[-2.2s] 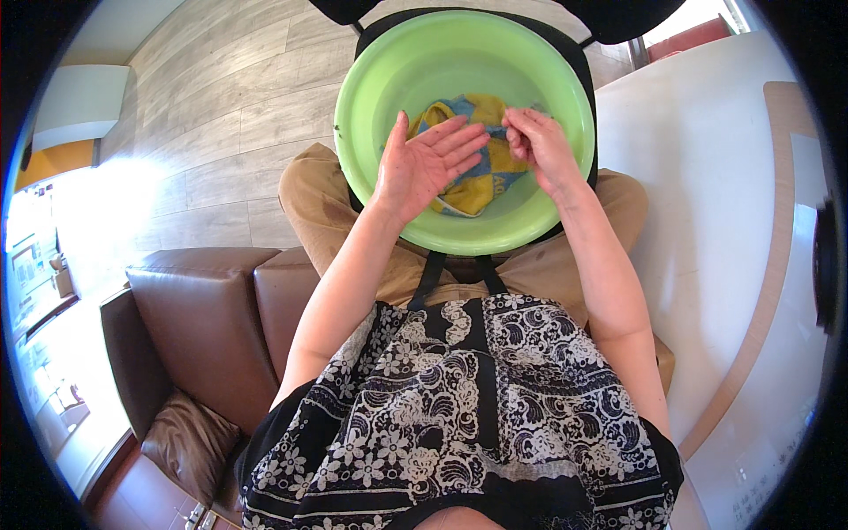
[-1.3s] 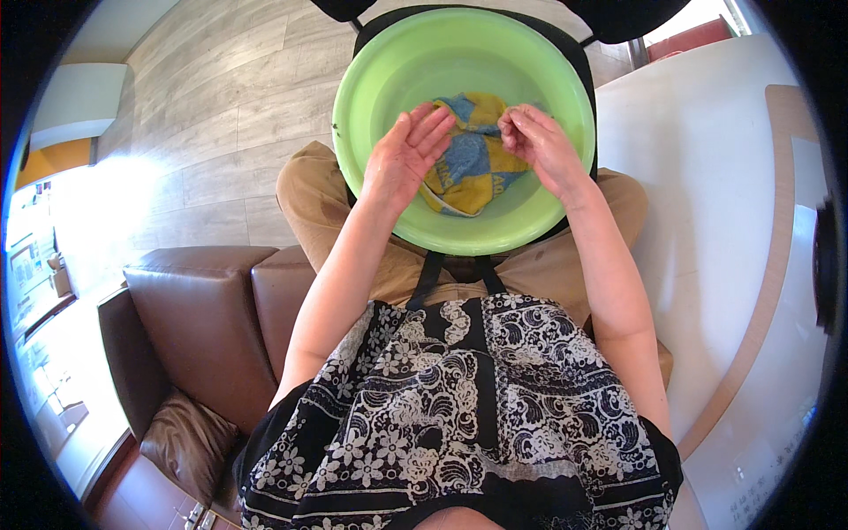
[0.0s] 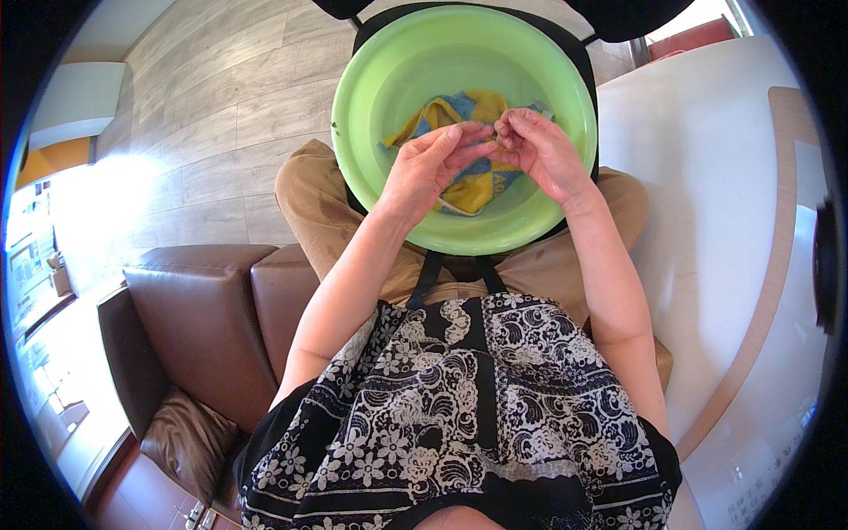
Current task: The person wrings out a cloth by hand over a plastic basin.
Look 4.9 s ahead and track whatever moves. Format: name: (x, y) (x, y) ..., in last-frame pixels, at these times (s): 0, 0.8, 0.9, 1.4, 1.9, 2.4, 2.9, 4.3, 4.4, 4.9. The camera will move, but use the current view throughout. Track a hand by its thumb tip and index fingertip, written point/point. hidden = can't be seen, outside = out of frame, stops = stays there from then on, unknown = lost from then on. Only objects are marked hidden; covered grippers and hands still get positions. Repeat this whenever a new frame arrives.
left hand: (453, 127)/(479, 126) (445, 123)/(467, 139) (449, 125)/(470, 150) (448, 123)/(464, 165) (452, 130)/(456, 173) (453, 136)/(461, 172) (453, 138)/(461, 172) (444, 127)/(471, 170) (440, 126)/(468, 165) (425, 128)/(453, 161)
right hand: (517, 115)/(506, 123) (501, 121)/(494, 125) (498, 123)/(488, 118) (482, 142)/(476, 127) (480, 149)/(477, 135) (480, 150)/(477, 137) (481, 154)/(478, 144) (507, 129)/(498, 124) (509, 127)/(491, 122) (515, 129)/(493, 126)

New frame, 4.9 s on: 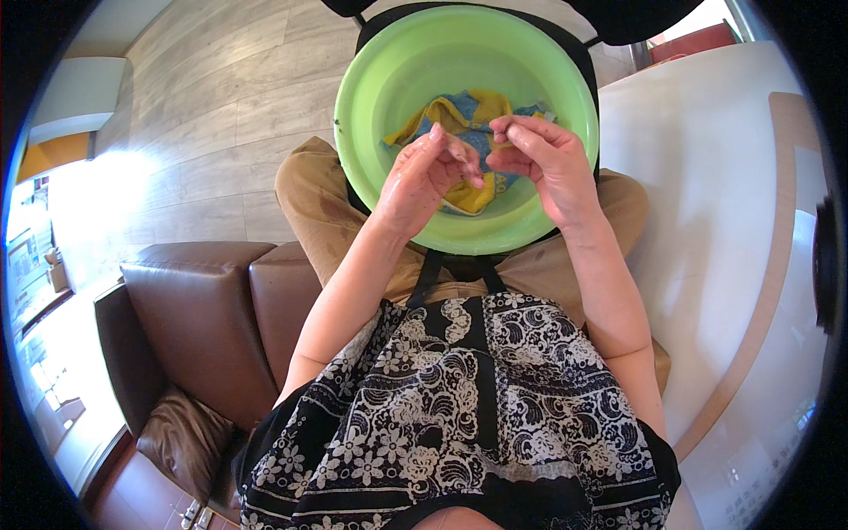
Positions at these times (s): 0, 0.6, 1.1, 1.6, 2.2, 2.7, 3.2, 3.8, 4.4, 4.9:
left hand: (429, 127)/(456, 160) (416, 136)/(441, 171) (292, 125)/(325, 133) (274, 123)/(299, 127) (283, 123)/(311, 125) (288, 124)/(315, 127) (296, 126)/(320, 131) (306, 128)/(325, 131) (342, 125)/(333, 118) (341, 115)/(335, 110)
right hand: (518, 129)/(497, 126) (502, 137)/(488, 131) (419, 139)/(416, 138) (378, 122)/(372, 126) (377, 134)/(353, 119) (392, 138)/(341, 115) (393, 110)/(336, 112) (383, 124)/(343, 110) (372, 140)/(339, 111) (368, 140)/(345, 108)

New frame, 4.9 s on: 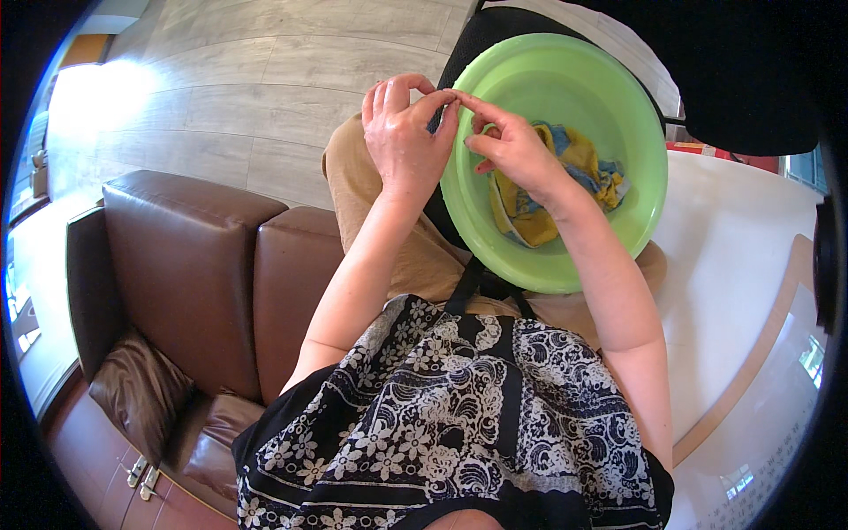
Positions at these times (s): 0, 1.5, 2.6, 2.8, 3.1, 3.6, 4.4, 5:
yellow and blue checked cloth: (556, 183) (556, 183) (550, 183) (549, 201) (573, 195) (558, 200) (553, 187) (559, 208)
left hand: (452, 103)/(448, 96) (424, 117)/(431, 109) (545, 117)/(544, 120) (555, 120)/(573, 132) (562, 140)/(576, 150) (555, 133)/(569, 150) (546, 138)/(551, 132) (556, 131)/(568, 140)
right hand: (470, 141)/(452, 96) (483, 157)/(458, 111) (558, 141)/(561, 131) (545, 168)/(550, 160) (584, 131)/(585, 151) (576, 132)/(575, 152) (575, 141)/(579, 139) (567, 130)/(566, 144)

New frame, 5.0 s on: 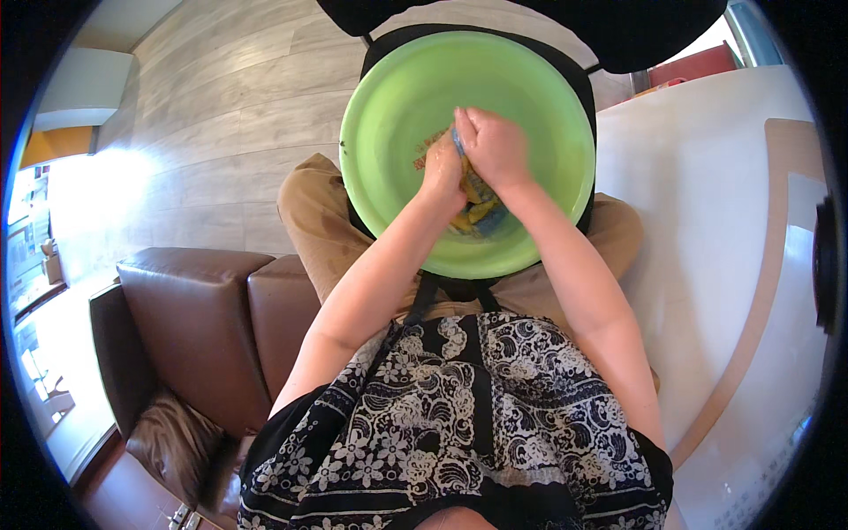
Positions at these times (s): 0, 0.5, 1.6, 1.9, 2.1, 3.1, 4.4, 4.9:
yellow and blue checked cloth: (476, 193) (465, 222) (492, 179) (488, 175) (456, 180) (459, 177) (477, 183) (485, 181)
left hand: (457, 123)/(475, 128) (453, 131)/(471, 138) (479, 180)/(469, 150) (461, 138)/(464, 121) (447, 133)/(470, 134) (410, 129)/(415, 123) (460, 139)/(467, 140) (474, 148)/(489, 152)
right hand: (456, 119)/(466, 131) (488, 113)/(487, 117) (537, 166)/(518, 129) (517, 143)/(512, 116) (458, 151)/(464, 140) (516, 171)/(505, 157) (499, 139)/(496, 143) (517, 118)/(514, 136)

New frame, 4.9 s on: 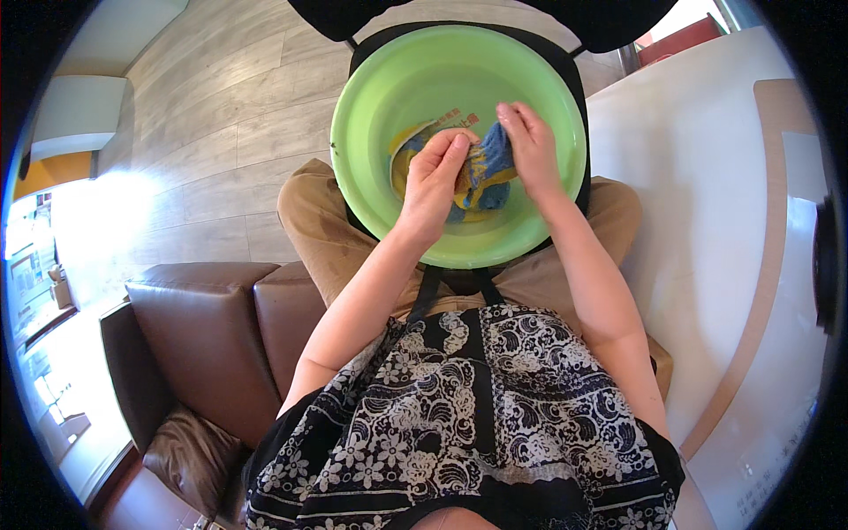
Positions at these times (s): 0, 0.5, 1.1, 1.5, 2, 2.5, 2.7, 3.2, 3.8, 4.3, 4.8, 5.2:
left hand: (461, 138)/(477, 141) (465, 154)/(483, 143) (456, 153)/(467, 150) (462, 158)/(466, 154) (470, 162)/(466, 151) (462, 163)/(467, 155) (460, 167)/(461, 162) (392, 154)/(390, 148) (363, 149)/(365, 144) (326, 145)/(355, 140) (300, 147)/(319, 132) (326, 164)/(329, 139)
right hand: (502, 106)/(501, 124) (517, 115)/(514, 132) (523, 120)/(517, 133) (521, 120)/(516, 136) (525, 123)/(520, 134) (530, 130)/(523, 139) (535, 134)/(530, 144) (536, 140)/(531, 150) stops

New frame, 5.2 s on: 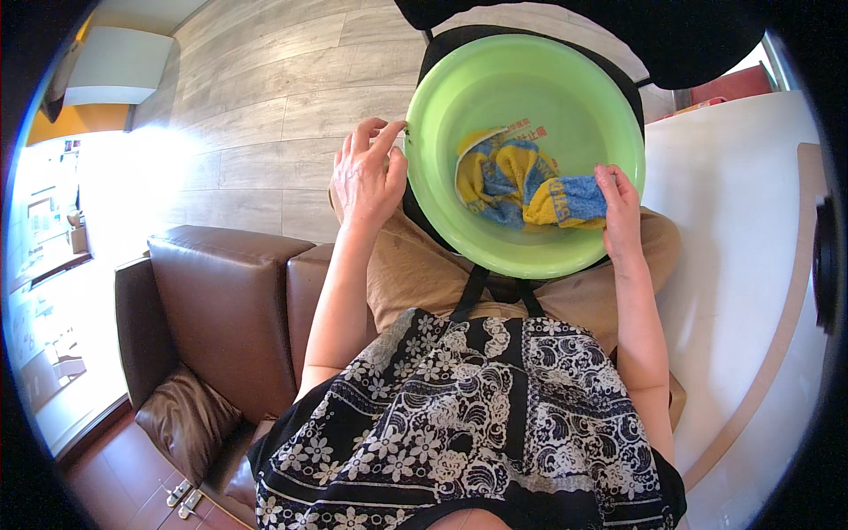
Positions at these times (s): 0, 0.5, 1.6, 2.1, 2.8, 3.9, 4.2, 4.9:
yellow and blue checked cloth: (524, 185) (524, 185) (550, 183) (535, 179) (511, 197) (523, 160) (530, 174) (547, 184)
left hand: (396, 151)/(401, 126) (396, 158)/(399, 130) (531, 148)/(536, 152) (533, 129)/(532, 131) (507, 111)/(531, 121) (514, 105)/(505, 106) (498, 160)/(512, 124) (534, 133)/(548, 143)

